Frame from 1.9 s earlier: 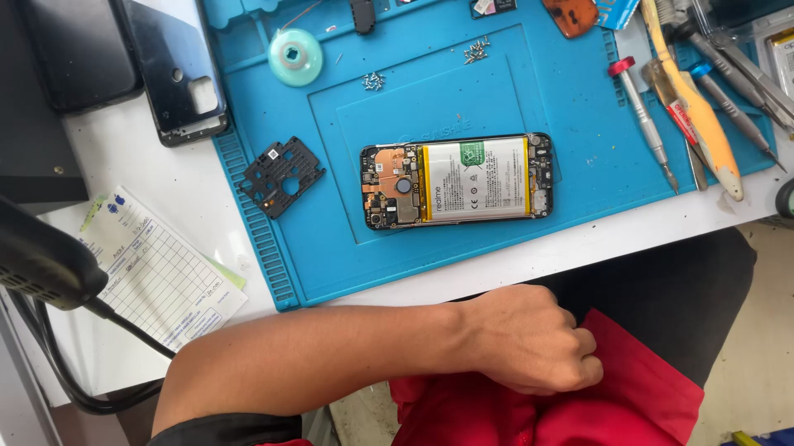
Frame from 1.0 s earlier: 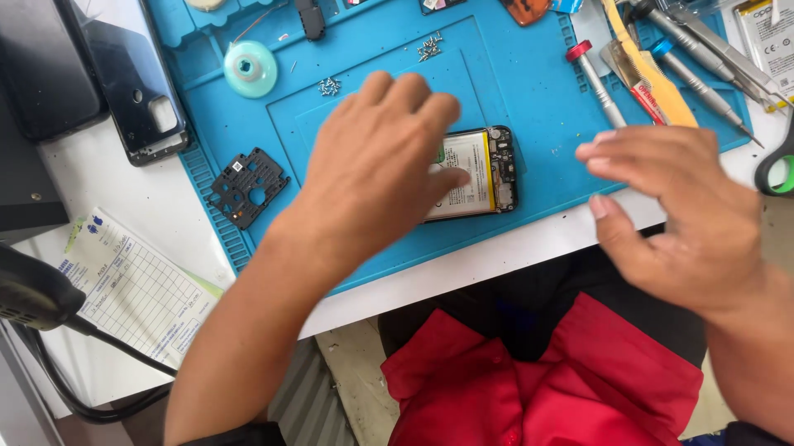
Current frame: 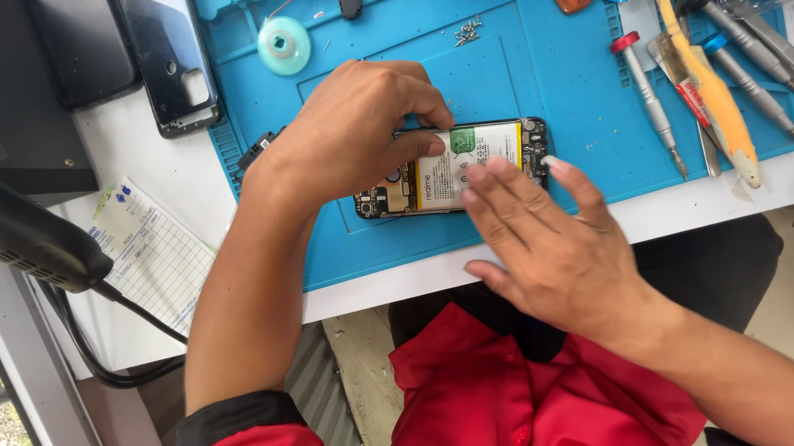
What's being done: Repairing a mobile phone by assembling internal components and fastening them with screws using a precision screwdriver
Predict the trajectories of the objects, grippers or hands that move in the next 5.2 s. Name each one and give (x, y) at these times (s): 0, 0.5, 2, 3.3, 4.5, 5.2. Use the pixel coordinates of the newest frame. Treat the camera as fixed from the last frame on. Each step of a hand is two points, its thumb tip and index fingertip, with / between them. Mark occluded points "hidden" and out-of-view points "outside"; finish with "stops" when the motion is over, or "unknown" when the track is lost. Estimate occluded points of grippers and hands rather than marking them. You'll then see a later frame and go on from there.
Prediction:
black plastic speaker cover: (350, 6) (350, 6) (350, 6) hidden (615, 180) (628, 136)
left hand: (441, 141)/(442, 130) (440, 142)/(442, 133) (480, 145)/(444, 136) (427, 33)/outside (566, 196)/(610, 163) (513, 159)/(529, 115)
right hand: (463, 263)/(465, 190) (435, 249)/(456, 167) (453, 271)/(466, 202) (477, 258)/(482, 204) (641, 180)/(661, 162) (647, 133)/(704, 94)

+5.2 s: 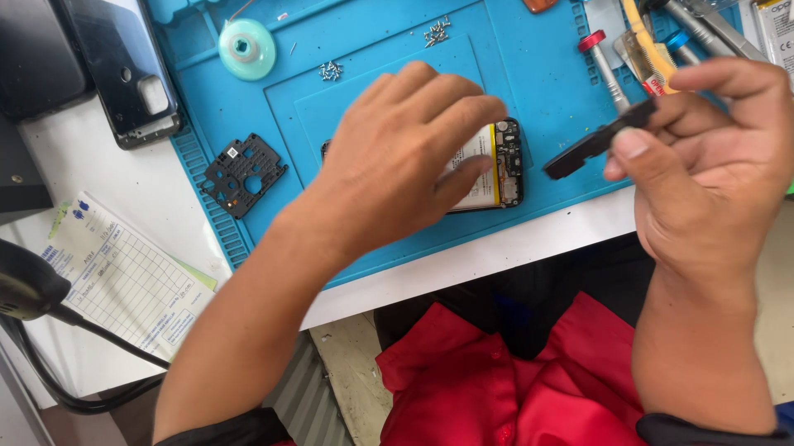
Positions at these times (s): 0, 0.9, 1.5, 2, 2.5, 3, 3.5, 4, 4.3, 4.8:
black plastic speaker cover: (599, 140) (519, 161) (522, 161) (512, 163) stops
left hand: (488, 164)/(501, 120) (474, 197)/(475, 140) (475, 199)/(470, 134) (476, 198)/(472, 135) (479, 197)/(472, 132) (478, 197)/(474, 132) (480, 197)/(475, 130) (474, 196)/(486, 129) (468, 194)/(486, 129) (467, 194)/(488, 130)
right hand: (617, 135)/(671, 95) (533, 142)/(529, 110) (539, 141)/(532, 108) (527, 145)/(516, 114) (512, 171)/(506, 120) (512, 179)/(503, 119) (511, 181)/(500, 119) (511, 180)/(508, 122) (512, 177)/(510, 128) (514, 177)/(507, 134)

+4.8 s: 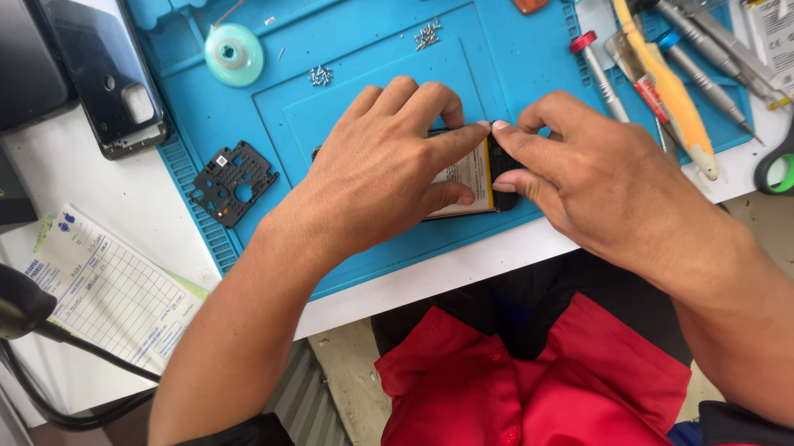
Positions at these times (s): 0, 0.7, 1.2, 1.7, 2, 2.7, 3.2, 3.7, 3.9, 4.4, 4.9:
red-capped silver precision screwdriver: (609, 95) (609, 95) (609, 95) (606, 94) (608, 89) (423, 48) (389, 51) (393, 52) (399, 44) (418, 25) (549, 94)
bunch of tiny silver screws: (320, 77) (320, 77) (320, 77) (320, 77) (320, 77) (320, 77) (320, 77) (319, 73) (329, 61) (336, 33) hidden
left hand: (460, 194)/(479, 129) (470, 199)/(469, 127) (466, 196)/(501, 141) (472, 179)/(495, 151) (481, 179)/(498, 147) (488, 174)/(501, 135) (488, 183)/(486, 160) (483, 180)/(484, 163) (487, 181)/(487, 157) (494, 169)/(459, 176) (461, 107)/(466, 65)
right hand: (506, 177)/(499, 133) (504, 181)/(502, 150) (521, 233)/(510, 183) (615, 111)/(610, 72) (605, 91)/(607, 50) (449, 41)/(487, 42) (409, 47)/(447, 52) (411, 47)/(449, 52) (421, 27)/(463, 39) outside/(488, 11) (585, 63)/(617, 46)

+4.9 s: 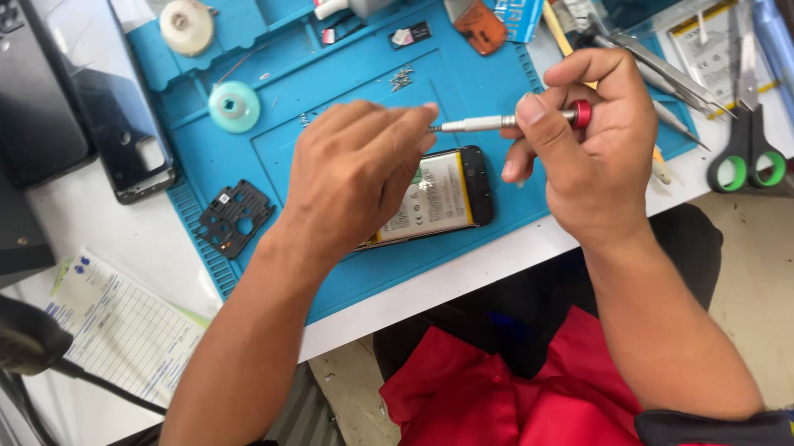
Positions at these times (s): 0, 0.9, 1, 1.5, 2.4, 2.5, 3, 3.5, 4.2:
red-capped silver precision screwdriver: (502, 121) (503, 87) (512, 96) (538, 117) (521, 74) (514, 77) (517, 79) (516, 81) (513, 88)
left hand: (429, 137)/(429, 103) (412, 113)/(415, 109) (419, 117)/(424, 119) (449, 152)/(452, 141) (448, 156)/(438, 128) (446, 155)/(433, 131) (456, 175)/(432, 139) (432, 145)/(436, 135) (428, 144)/(433, 139)
right hand: (528, 94)/(555, 79) outside (650, 440)/(639, 436) (551, 108)/(581, 46) (489, 89)/(554, 10) (486, 90)/(548, 13) (489, 96)/(556, 13) (489, 98)/(552, 16) (487, 99)/(554, 20)

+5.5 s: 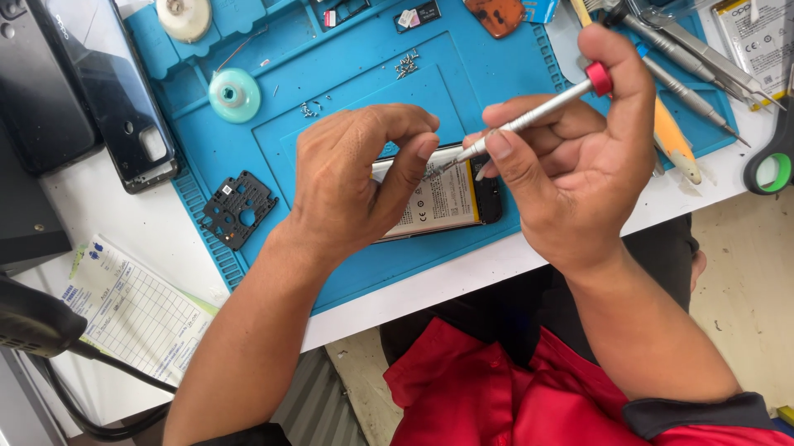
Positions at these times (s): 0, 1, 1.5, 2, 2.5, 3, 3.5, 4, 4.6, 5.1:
red-capped silver precision screwdriver: (521, 123) (594, 112) (587, 115) (596, 123) (602, 109) (579, 110) (537, 115) (519, 101) (515, 95) (519, 103)
bunch of tiny silver screws: (435, 172) (476, 150) (463, 150) (467, 155) (502, 141) (490, 147) (479, 148) stops
left hand: (428, 140)/(421, 136) (421, 138)/(430, 156) (428, 148)/(440, 162) (437, 153)/(447, 158) (475, 195)/(452, 182) (482, 211)/(455, 198) (484, 222)/(454, 204) (487, 219)/(450, 205) (488, 227)/(466, 193) (486, 231)/(470, 187)
right hand: (491, 130)/(584, 41) (566, 113)/(682, 42) (557, 120)/(675, 55) (559, 124)/(662, 75) (569, 107)/(679, 42) (543, 107)/(653, 24) (514, 125)/(563, 51) (497, 104)/(521, 38) (499, 100)/(519, 33) (500, 109)/(532, 42)

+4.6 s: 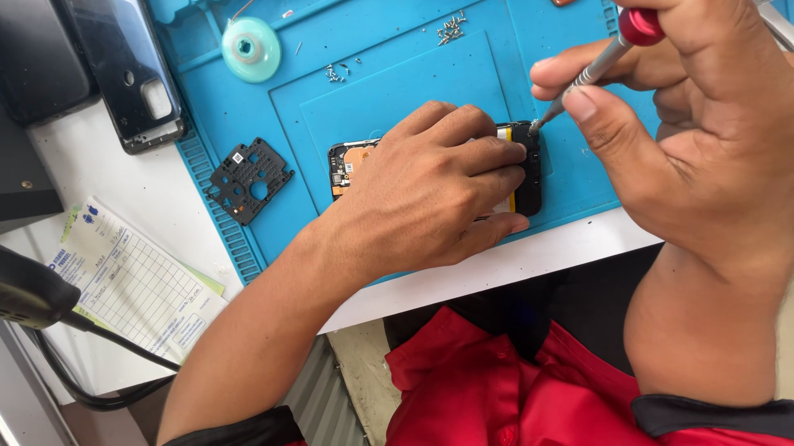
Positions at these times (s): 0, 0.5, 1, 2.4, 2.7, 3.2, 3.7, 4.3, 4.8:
red-capped silver precision screwdriver: (592, 74) (594, 85) (606, 86) (667, 79) (690, 81) (695, 97) (692, 112) (682, 107) (650, 100)
bunch of tiny silver screws: (535, 126) (530, 131) (536, 130) (533, 144) (540, 141) (534, 137) (528, 139) (526, 137) (538, 124)
left hand: (528, 223)/(507, 183) (528, 228)/(513, 177) (514, 240)/(504, 185) (515, 145)/(513, 151) (513, 142)/(515, 135) (500, 142)/(508, 134) (500, 138)/(504, 138) (509, 156)/(508, 139) (513, 186)/(498, 127)
right hand: (569, 79)/outside (568, 91)/(625, 10) (557, 101)/(641, 23) (634, 65)/outside (672, 68)/outside (665, 88)/outside (646, 103)/outside (642, 95)/outside (615, 91)/(777, 6)

